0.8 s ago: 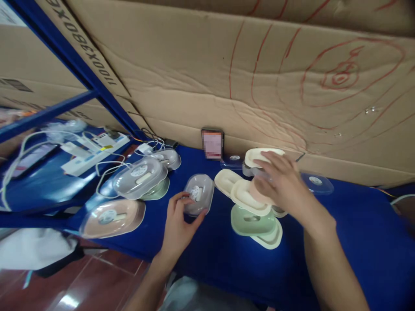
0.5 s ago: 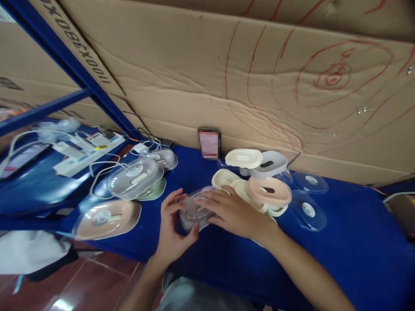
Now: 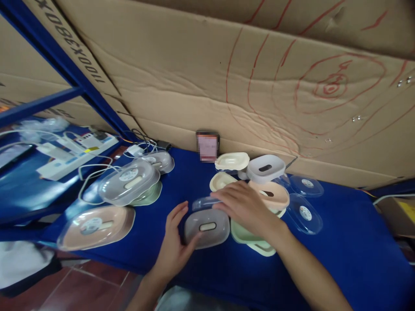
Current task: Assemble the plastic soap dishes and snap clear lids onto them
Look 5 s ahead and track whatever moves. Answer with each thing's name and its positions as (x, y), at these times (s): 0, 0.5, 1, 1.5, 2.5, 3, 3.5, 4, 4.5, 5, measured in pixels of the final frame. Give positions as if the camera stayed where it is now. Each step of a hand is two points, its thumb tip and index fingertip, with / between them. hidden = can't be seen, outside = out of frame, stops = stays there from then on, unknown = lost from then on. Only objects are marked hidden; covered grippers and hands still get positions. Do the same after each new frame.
clear lid with sticker: (206, 203) (278, 161) (280, 181) (280, 181) (293, 197) (291, 219) (298, 239) (295, 241) stops
gray slotted soap dish: (207, 228) (212, 221) (224, 165) (251, 160) (270, 160) stops
cream soap dish tray: hidden (221, 240) (206, 228) (341, 226) (308, 203) (318, 208) (312, 216) stops
clear lid with sticker: (129, 175) (129, 175) (129, 175) (129, 175) (129, 175) (129, 175) (135, 178) (203, 243) (191, 230) (204, 182)
gray slotted soap dish: (130, 184) (130, 184) (130, 184) (130, 184) (130, 184) (130, 184) (134, 185) (205, 251) (189, 239) (192, 235)
left hand: (199, 231)/(189, 207) (210, 240)/(217, 229) (221, 180)/(224, 172) (250, 170)/(255, 160) (268, 168)/(281, 164) (212, 190)/(220, 179) (145, 191)/(132, 169) (201, 270)/(203, 233) (191, 257)/(178, 216) (186, 253)/(189, 235)
right hand: (214, 206)/(211, 197) (291, 150)/(288, 145) (206, 248)/(199, 236) (333, 249)/(341, 232) (319, 214)/(324, 197) (295, 215)/(297, 203) (302, 225)/(304, 214) (216, 270)/(209, 250) (196, 255)/(187, 234) (202, 223)/(199, 204)

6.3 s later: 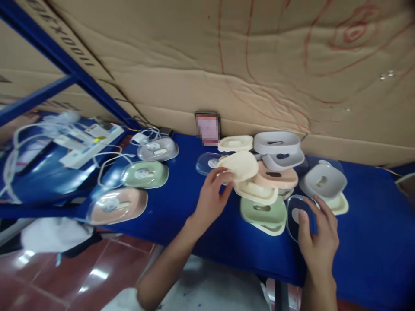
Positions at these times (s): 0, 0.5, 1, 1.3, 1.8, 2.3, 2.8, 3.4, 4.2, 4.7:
cream soap dish tray: (239, 166) (220, 174) (207, 187) (208, 182) (216, 173) (210, 175) stops
clear lid with sticker: (113, 204) (120, 201) (170, 220) (171, 218) (184, 218) (212, 208) (218, 180) stops
pink slotted soap dish: (119, 207) (124, 205) (173, 223) (174, 222) (187, 221) (196, 220) (191, 218) (326, 205) (323, 177) (323, 177)
cream soap dish tray: hidden hidden hidden hidden hidden hidden hidden (204, 225) (229, 253) (290, 215)
left hand: (230, 183)/(233, 177) (138, 206)/(122, 192) (167, 234)/(166, 212) (172, 233)/(166, 209) (181, 234)/(172, 201) (193, 239)/(191, 208) (189, 242)/(181, 204) (195, 228)/(198, 222) (225, 242)/(208, 246) (152, 198)/(142, 181)
right hand: (301, 213)/(305, 200) (302, 218)/(300, 208) (216, 221)/(198, 209) (223, 189)/(217, 191) (215, 187)/(217, 174) (214, 223)/(214, 197) (193, 240)/(189, 227) (327, 222)/(327, 217) (233, 277)/(222, 263) (284, 223)/(303, 206)

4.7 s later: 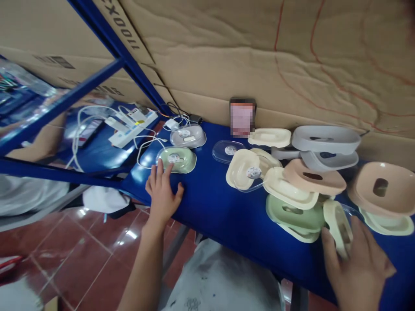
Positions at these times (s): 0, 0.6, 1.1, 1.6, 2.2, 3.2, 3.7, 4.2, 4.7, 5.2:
clear lid with sticker: (174, 157) (200, 196) (229, 206) (276, 168) (263, 168) stops
green slotted soap dish: (178, 162) (207, 199) (244, 240) (252, 240) (260, 230) (336, 184) (335, 187) stops
cream soap dish tray: hidden hidden hidden hidden hidden (294, 254) (302, 242) (392, 189) (388, 185) (388, 185)
clear lid with sticker: (186, 134) (186, 134) (186, 134) (186, 134) (186, 134) (186, 134) (186, 134) (193, 134) (194, 159) (194, 187)
gray slotted soap dish: (189, 138) (189, 138) (189, 138) (189, 138) (189, 138) (189, 138) (189, 138) (194, 139) (195, 164) (209, 198)
left hand: (183, 182)/(175, 164) (205, 208)/(204, 187) (220, 215)/(229, 204) (279, 186)/(283, 164) (248, 256)/(253, 232) (284, 278)/(287, 272) (295, 276)/(304, 268) (194, 153)/(196, 135) (199, 171)/(195, 153) (198, 189)/(200, 177)
right hand: (323, 231)/(351, 218) (257, 243)/(251, 234) (259, 244)/(250, 243) (254, 258)/(244, 240) (260, 255)/(254, 237) (336, 211)/(333, 192) (303, 283)/(300, 263) (380, 202)/(398, 185) (356, 232)/(402, 225) (207, 232)/(196, 219)

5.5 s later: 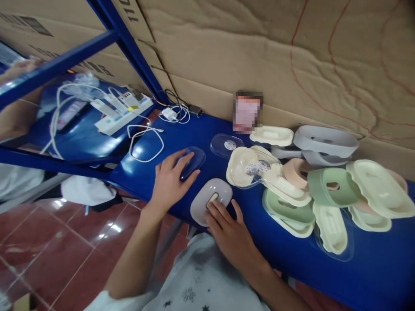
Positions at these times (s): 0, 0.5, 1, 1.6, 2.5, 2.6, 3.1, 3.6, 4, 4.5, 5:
clear lid with sticker: (263, 166) (263, 166) (263, 166) (263, 166) (263, 166) (263, 166) (263, 166) (263, 166) (241, 185) (258, 226) (259, 237)
gray slotted soap dish: (211, 201) (215, 199) (266, 161) (259, 166) stops
cream soap dish tray: hidden hidden (220, 199) (193, 138) (189, 135) stops
green slotted soap dish: (288, 208) (288, 208) (288, 208) (288, 208) (262, 221) (262, 221) (274, 231) (268, 231) (258, 228) (253, 228) (252, 232)
cream soap dish tray: (298, 228) (298, 228) (298, 228) (298, 228) (298, 228) (298, 228) (273, 251) (269, 229) hidden hidden hidden
left hand: (198, 170)/(193, 154) (183, 204)/(184, 181) (217, 213)/(222, 205) (195, 149)/(196, 140) (236, 212)/(246, 199) (241, 240)/(249, 222) (252, 241)/(258, 234) (253, 244)/(258, 239) (233, 198)/(237, 181) (242, 238)/(251, 222) (242, 249)/(253, 239)
right hand: (210, 225)/(205, 216) (198, 221)/(202, 205) (253, 177)/(257, 165) (250, 223)/(245, 211) (254, 243)/(245, 236) (253, 247)/(248, 237) (289, 267)/(310, 247) (280, 256)/(277, 236) (259, 246)/(258, 226) (254, 243)/(265, 223) (266, 251)/(257, 236)

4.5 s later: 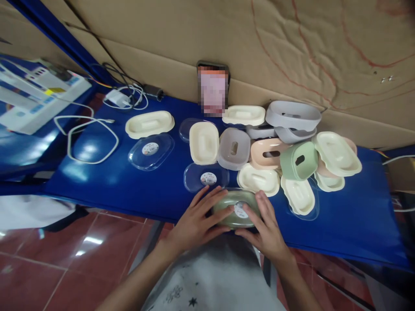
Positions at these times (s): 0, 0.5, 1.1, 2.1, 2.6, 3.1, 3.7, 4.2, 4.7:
clear lid with sticker: (207, 178) (207, 178) (207, 178) (216, 199) (210, 196) (211, 193) (213, 203) (188, 200) (188, 200)
clear lid with sticker: (239, 209) (241, 219) (239, 220) (359, 214) stops
clear lid with sticker: (151, 150) (151, 150) (151, 150) (151, 150) (151, 150) (151, 150) (151, 150) (153, 151) (142, 162)
gray slotted soap dish: (234, 149) (234, 149) (234, 149) (234, 149) (230, 151) (215, 191) (226, 183) (232, 202) (229, 202)
green slotted soap dish: (233, 213) (234, 215) (234, 215) (349, 213) stops
left hand: (224, 223)/(231, 207) (226, 234)/(234, 222) (225, 234)/(233, 222) (207, 211)/(215, 200) (197, 207)/(209, 196) (198, 204)/(203, 191) (202, 205)/(204, 186) (161, 168)/(156, 149) (148, 180)/(145, 160)
right hand: (237, 225)/(244, 206) (249, 229)/(239, 219) (246, 228)/(234, 212) (280, 218)/(285, 205) (226, 174)/(223, 161) (223, 217)/(222, 202) (237, 206)/(229, 196) (236, 222)/(231, 217) (234, 221)/(228, 214)

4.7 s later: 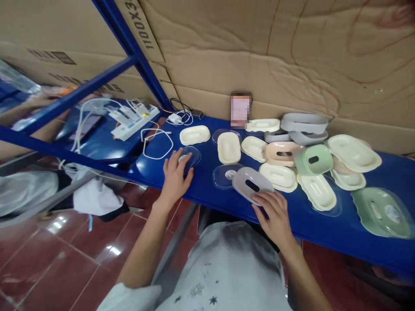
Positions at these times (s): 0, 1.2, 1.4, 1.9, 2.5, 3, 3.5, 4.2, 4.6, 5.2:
cream soap dish tray: (229, 148) (240, 197) (242, 202) (236, 201) hidden hidden hidden hidden hidden hidden
clear lid with sticker: (227, 175) (227, 175) (227, 175) (227, 175) (227, 175) (224, 166) (249, 195) (253, 191) (208, 160) (208, 160)
clear lid with sticker: (188, 157) (184, 159) (184, 159) (184, 159) (184, 159) (184, 159) (184, 159) (184, 159) (183, 157) (181, 175)
gray slotted soap dish: (252, 186) (263, 202) (259, 205) (252, 199) (246, 197) (246, 192) (247, 200) (249, 195) (210, 163) (210, 163)
left hand: (192, 168)/(192, 154) (247, 220)/(256, 216) (243, 217)/(251, 208) (235, 206)/(231, 182) (213, 173)/(219, 163) (222, 175)/(223, 158) (236, 202)/(247, 189) (241, 203)/(248, 185) (201, 171)/(197, 155) (184, 186)/(177, 177)
right hand: (256, 205)/(252, 197) (275, 220)/(274, 212) (270, 219)/(269, 212) (260, 217)/(256, 210) (253, 213)/(246, 206) (256, 210)/(251, 203) (256, 209)/(261, 191) (257, 208)/(258, 191) (257, 207)/(256, 191) (231, 184)/(224, 169)

